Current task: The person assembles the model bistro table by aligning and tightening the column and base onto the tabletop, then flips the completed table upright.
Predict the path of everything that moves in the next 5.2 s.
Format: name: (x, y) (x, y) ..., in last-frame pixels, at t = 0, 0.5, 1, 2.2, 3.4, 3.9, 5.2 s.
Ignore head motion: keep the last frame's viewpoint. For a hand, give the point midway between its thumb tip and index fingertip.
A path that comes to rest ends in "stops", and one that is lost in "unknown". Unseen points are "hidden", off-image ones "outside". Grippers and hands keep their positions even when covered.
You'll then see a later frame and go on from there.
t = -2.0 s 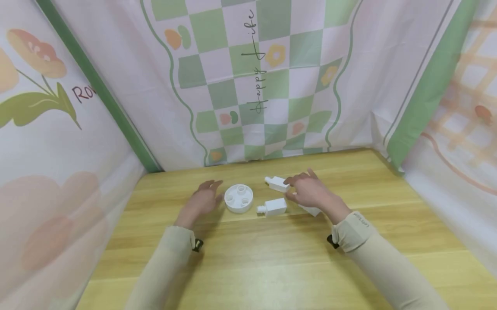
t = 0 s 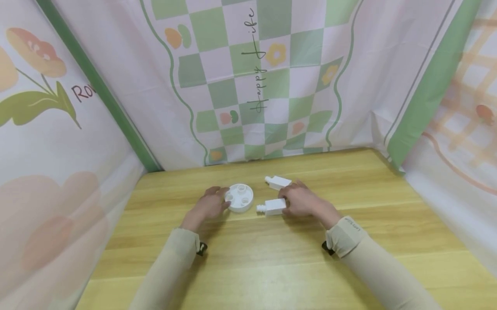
white square leg with threaded tip: (273, 207) (271, 204) (267, 197) (253, 191) (242, 191) (243, 190) (246, 194)
right hand: (292, 207) (287, 201) (281, 193) (265, 186) (249, 185) (253, 185) (256, 193)

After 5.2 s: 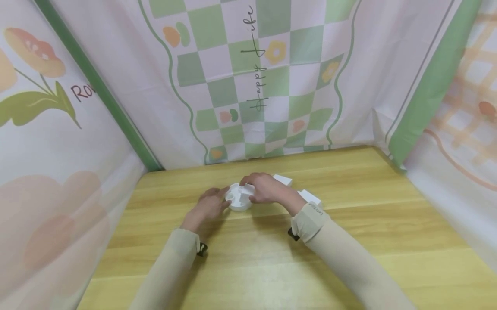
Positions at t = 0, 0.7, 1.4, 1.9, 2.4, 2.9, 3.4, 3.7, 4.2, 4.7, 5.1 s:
right hand: (256, 192) (249, 192) (247, 187) (256, 187) (261, 187) (258, 192) (257, 194) (257, 193) (257, 193) (260, 192) (275, 189)

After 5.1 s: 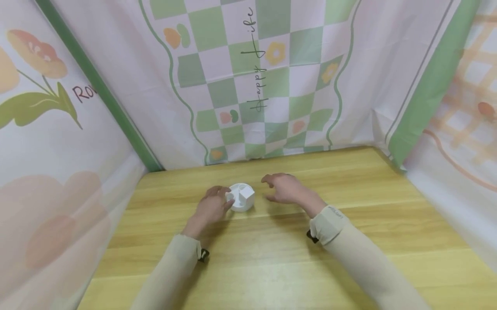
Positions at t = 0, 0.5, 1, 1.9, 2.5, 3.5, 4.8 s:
white round tabletop with sockets: (241, 197) (243, 198) (244, 198) (249, 193) (250, 193) (254, 195) (254, 195)
white square leg with threaded tip: (309, 202) (309, 202) (309, 202) (309, 202) (309, 202) (309, 200) (305, 189)
left hand: (241, 195) (248, 196) (254, 197) (257, 192) (252, 192) (248, 187) (247, 187)
right hand: (274, 189) (286, 189) (294, 188) (310, 190) (316, 194) (326, 208) (315, 184)

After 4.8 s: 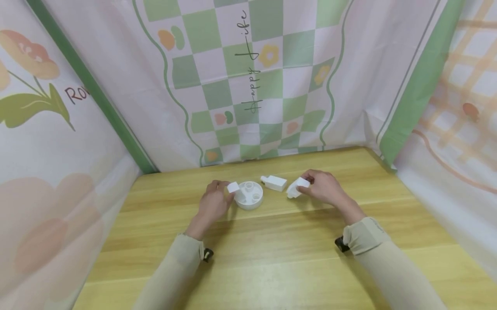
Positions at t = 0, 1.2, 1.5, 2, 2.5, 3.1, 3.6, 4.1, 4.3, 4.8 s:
white square leg with threaded tip: (297, 188) (275, 185) (269, 185) (261, 186) (257, 189) (255, 189) (251, 189) (251, 188) (251, 188) (257, 186)
right hand: (309, 184) (285, 182) (279, 181) (271, 183) (266, 186) (266, 191) (260, 188) (262, 186) (260, 182) (268, 184)

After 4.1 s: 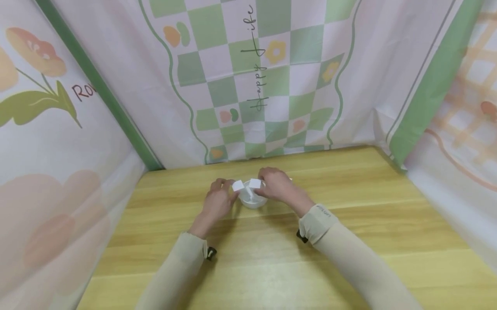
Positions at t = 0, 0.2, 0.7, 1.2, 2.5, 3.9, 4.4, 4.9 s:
white square leg with threaded tip: (241, 189) (241, 190) (242, 190) (242, 190) (242, 190) (237, 184) stops
left hand: (247, 186) (247, 186) (247, 186) (247, 186) (247, 186) (243, 180) (248, 192) (263, 197)
right hand: (267, 185) (265, 182) (273, 184) (275, 189) (277, 187) (291, 184) (293, 182) (296, 180)

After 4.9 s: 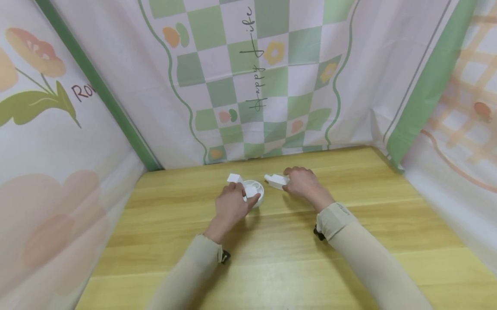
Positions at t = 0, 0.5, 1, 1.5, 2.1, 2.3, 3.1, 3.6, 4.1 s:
white square leg with threaded tip: (235, 181) (242, 177) (247, 176) stops
white square leg with threaded tip: (277, 181) (277, 182) (278, 181) (278, 179) (280, 176) (281, 176) (271, 177) (266, 181) (263, 183)
left hand: (261, 197) (256, 194) (251, 192) stops
right hand: (295, 180) (297, 184) (299, 186) (296, 179) (294, 175) (292, 173) (282, 174) (277, 179) (272, 177)

